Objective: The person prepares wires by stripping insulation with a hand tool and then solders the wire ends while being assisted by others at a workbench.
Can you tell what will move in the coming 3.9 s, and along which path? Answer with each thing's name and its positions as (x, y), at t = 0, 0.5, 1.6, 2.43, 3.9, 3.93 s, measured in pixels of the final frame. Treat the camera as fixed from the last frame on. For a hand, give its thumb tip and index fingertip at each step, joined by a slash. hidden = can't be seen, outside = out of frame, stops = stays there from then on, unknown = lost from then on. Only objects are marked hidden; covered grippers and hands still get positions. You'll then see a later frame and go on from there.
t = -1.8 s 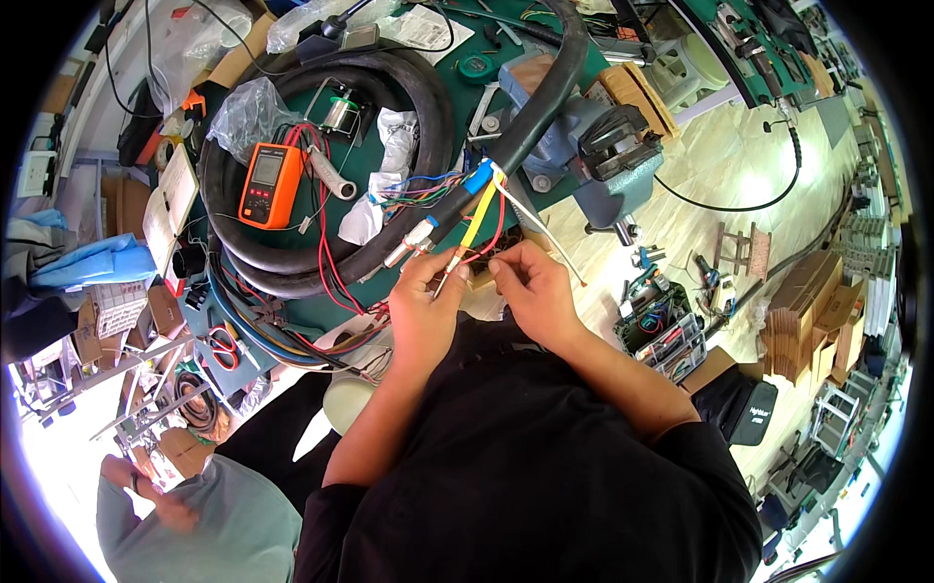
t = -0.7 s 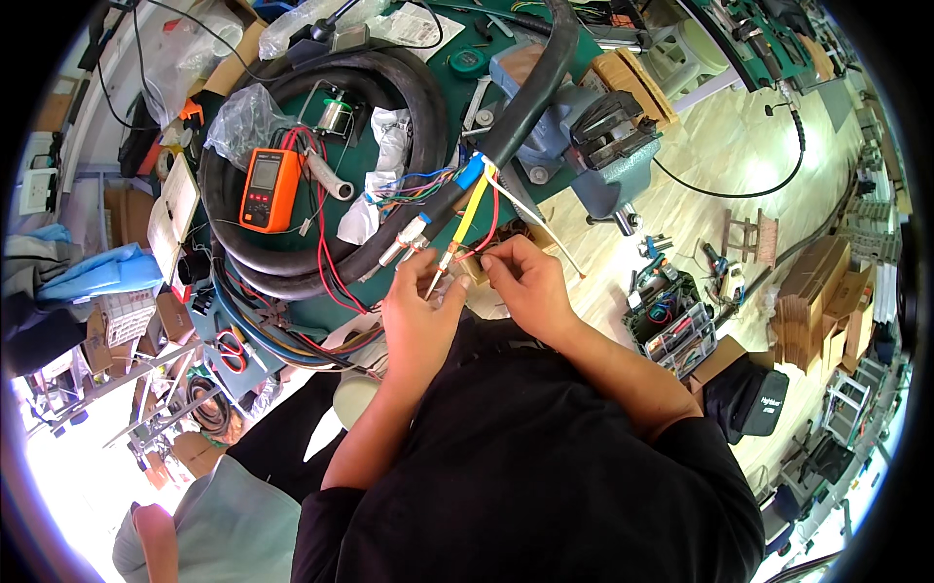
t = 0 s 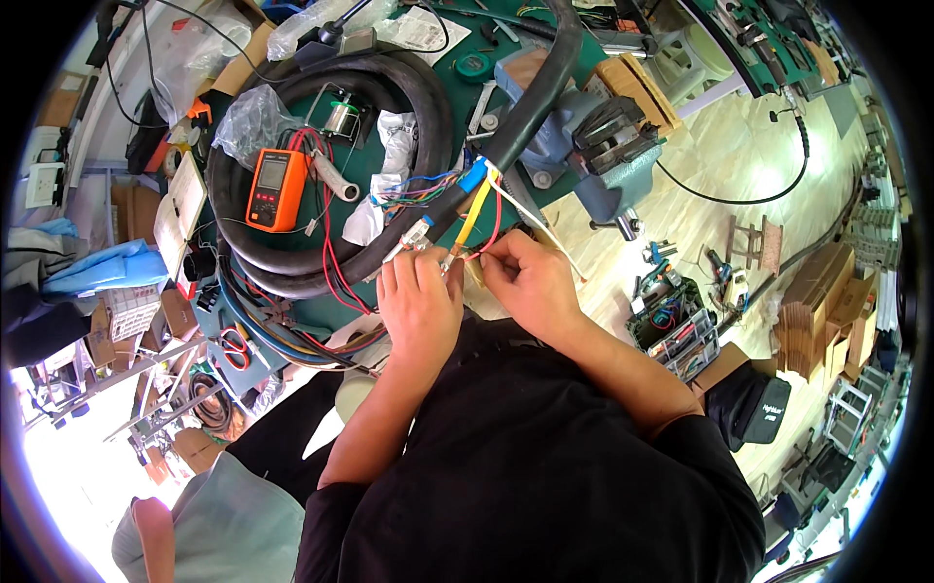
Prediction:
right hand: (485, 261)/(495, 258) (484, 263)/(496, 261) (484, 268)/(495, 264) (484, 267)/(490, 259) (441, 269)/(445, 267) (439, 269)/(443, 266)

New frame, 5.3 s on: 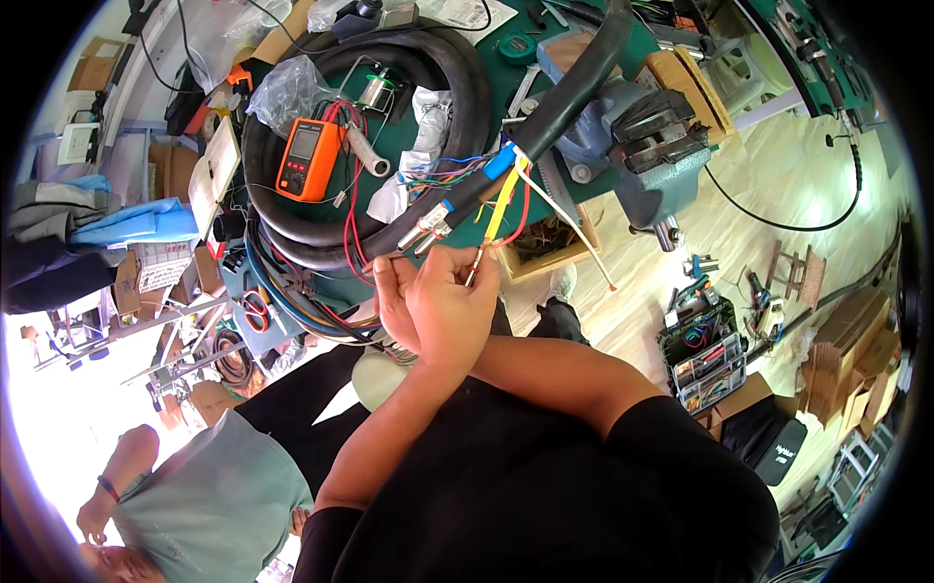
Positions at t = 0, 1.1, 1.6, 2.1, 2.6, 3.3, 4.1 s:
yellow cable lead with metal pin: (495, 223) (544, 211) (502, 219) (487, 225) stops
thin black metal tool: (397, 257) (507, 213) (507, 264) hidden hidden (476, 260) (491, 258)
left hand: (484, 252)/(469, 261) (504, 248)/(484, 259) (485, 248)/(474, 254) (480, 247)/(470, 258) (479, 255)/(464, 260) (460, 265)/(450, 251) (418, 248)/(458, 248)
right hand: (382, 276)/(381, 276) (516, 204)/(514, 199) (491, 273)/(487, 255) (469, 276)/(471, 285) (459, 273)/(457, 273) (461, 271)/(467, 278) (486, 271)/(486, 262)

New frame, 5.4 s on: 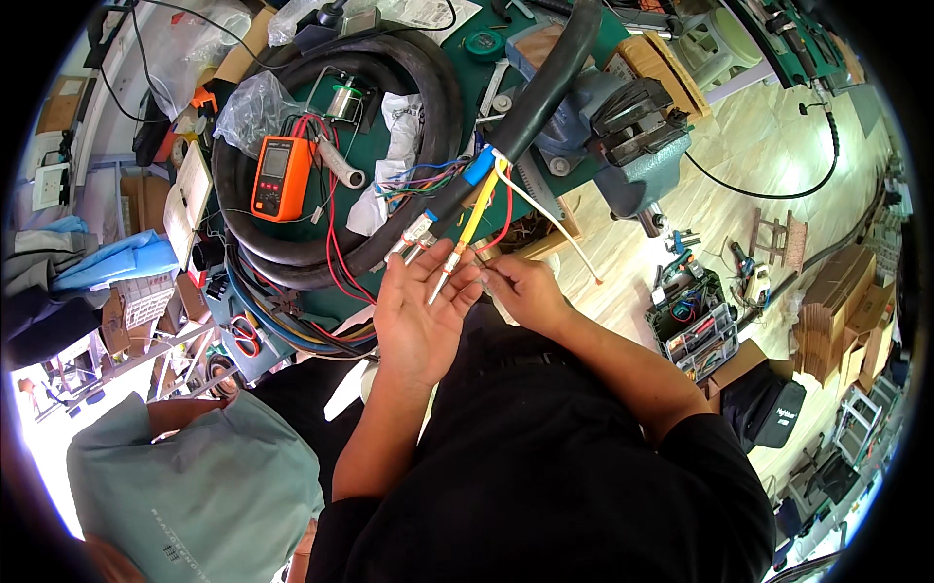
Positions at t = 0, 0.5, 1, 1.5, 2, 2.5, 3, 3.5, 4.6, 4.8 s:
thin black metal tool: (489, 268) (492, 271) (493, 272) (494, 273) (497, 269) (500, 270) (506, 267) (503, 266) (515, 264) (515, 284)
left hand: (389, 255)/(447, 245) (376, 261)/(444, 245) (369, 258)/(441, 242) (369, 260)/(439, 242) (373, 262)/(437, 240) (377, 283)/(439, 261) (410, 329)/(271, 345) (449, 301)/(441, 284) (495, 269)/(504, 258) (495, 269)/(507, 261)
right hand: (483, 276)/(487, 271) (481, 277)/(485, 272) (481, 277)/(483, 272) (483, 277)/(488, 273) (485, 274)/(490, 269) (489, 274)/(493, 271) (491, 271)/(494, 266) (491, 272)/(496, 266) (522, 270)/(524, 261) (520, 283)/(520, 274)

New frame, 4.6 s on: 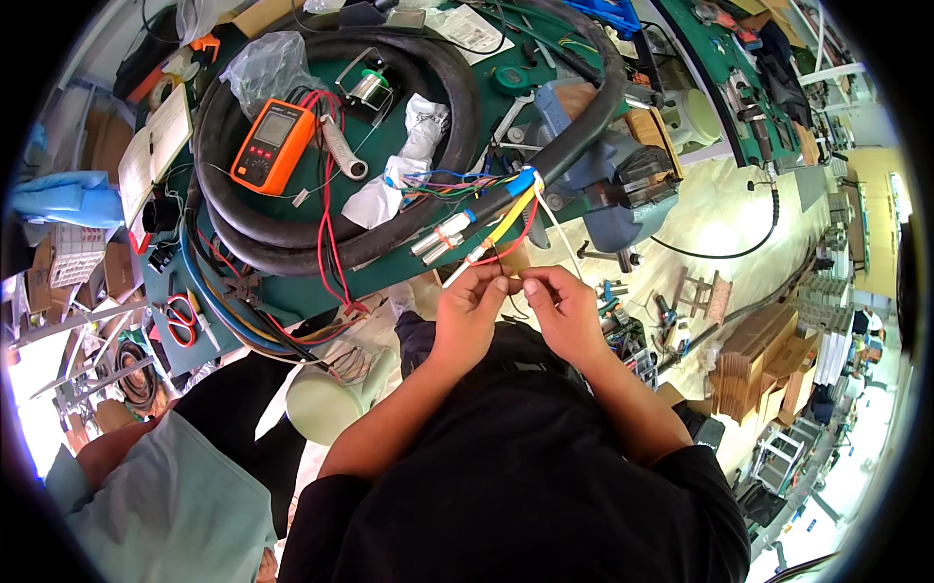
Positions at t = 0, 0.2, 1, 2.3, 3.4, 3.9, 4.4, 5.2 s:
thin black metal tool: (520, 278) (518, 296) (514, 295) (503, 292) (474, 279) (457, 290) (435, 285) (396, 278)
left hand: (501, 280)/(507, 272) (504, 280)/(512, 274) (485, 271)/(455, 260) (477, 248)/(466, 268) (465, 252)/(461, 269) (466, 252)/(463, 270) (462, 256)/(461, 271) (480, 266)/(473, 274)
right hand: (529, 284)/(526, 276) (525, 296)/(520, 289) (519, 315)/(520, 311) (514, 320)/(514, 316) (483, 297)/(482, 297) (442, 286)/(446, 291) (424, 289)/(430, 290) (378, 299)/(378, 283)

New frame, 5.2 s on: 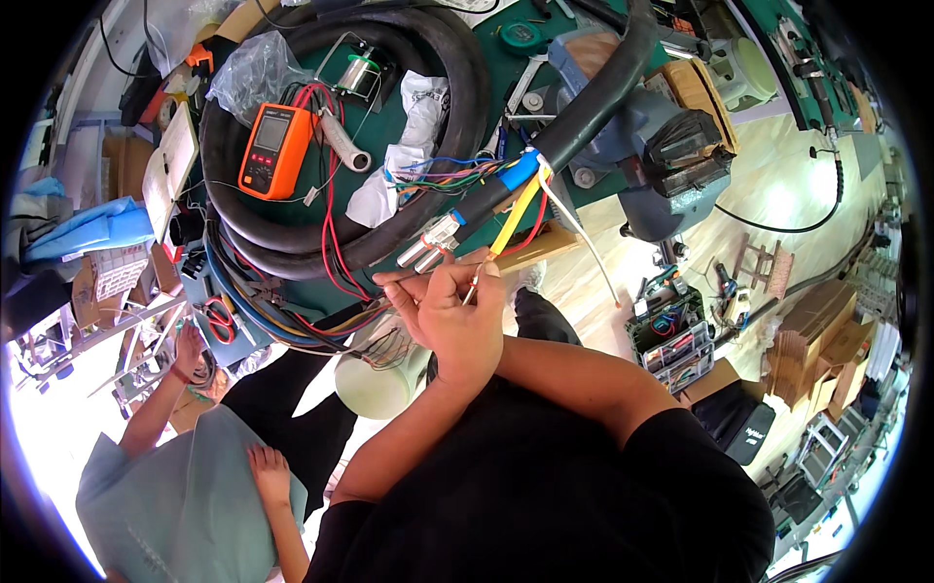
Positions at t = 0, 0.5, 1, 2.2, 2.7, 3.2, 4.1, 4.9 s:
yellow cable lead with metal pin: (505, 235) (516, 234) (514, 234) (511, 232) (509, 231) (507, 226) (518, 207) hidden
thin black metal tool: (409, 274) (413, 278) (415, 278) (417, 267) (473, 290) (531, 313) hidden hidden
left hand: (489, 266)/(482, 275) (500, 270)/(488, 272) (500, 272)/(485, 271) (494, 270)/(480, 274) (493, 270)/(480, 276) (489, 261)/(479, 272) (509, 242)/(493, 250) (518, 238)/(502, 244)
right hand: (391, 298)/(390, 281) (395, 301)/(389, 281) (403, 301)/(395, 275) (422, 316)/(418, 301) (430, 317)/(426, 303) (536, 324)/(529, 311) (543, 165)/(520, 138) (180, 220)/(170, 199)

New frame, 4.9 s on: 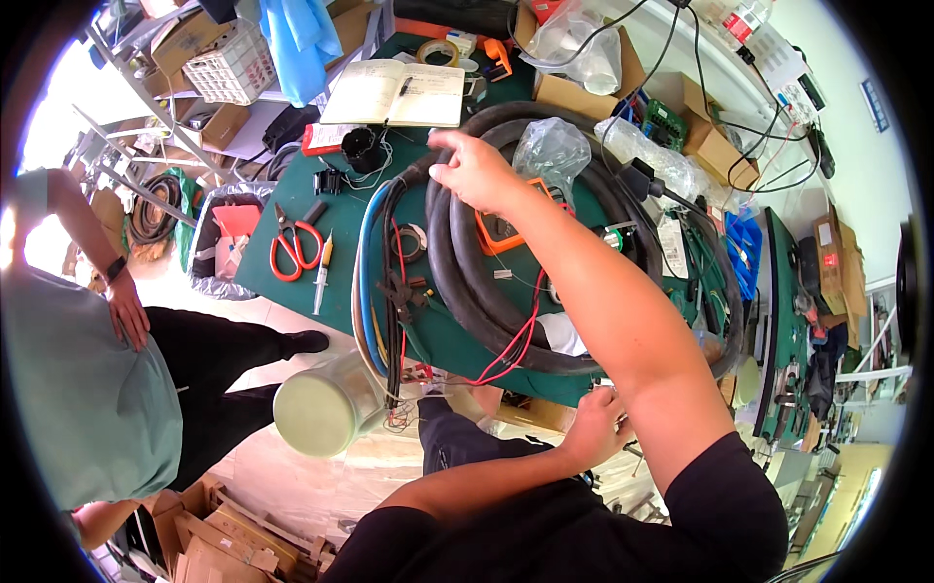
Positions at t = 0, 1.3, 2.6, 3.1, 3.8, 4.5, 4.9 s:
left hand: (627, 416)/(620, 414) (608, 404)/(600, 404) stops
right hand: (437, 170)/(438, 141) (632, 386)/(631, 381) (629, 383)/(627, 379) (625, 385)/(626, 379) (627, 385)/(629, 380) stops

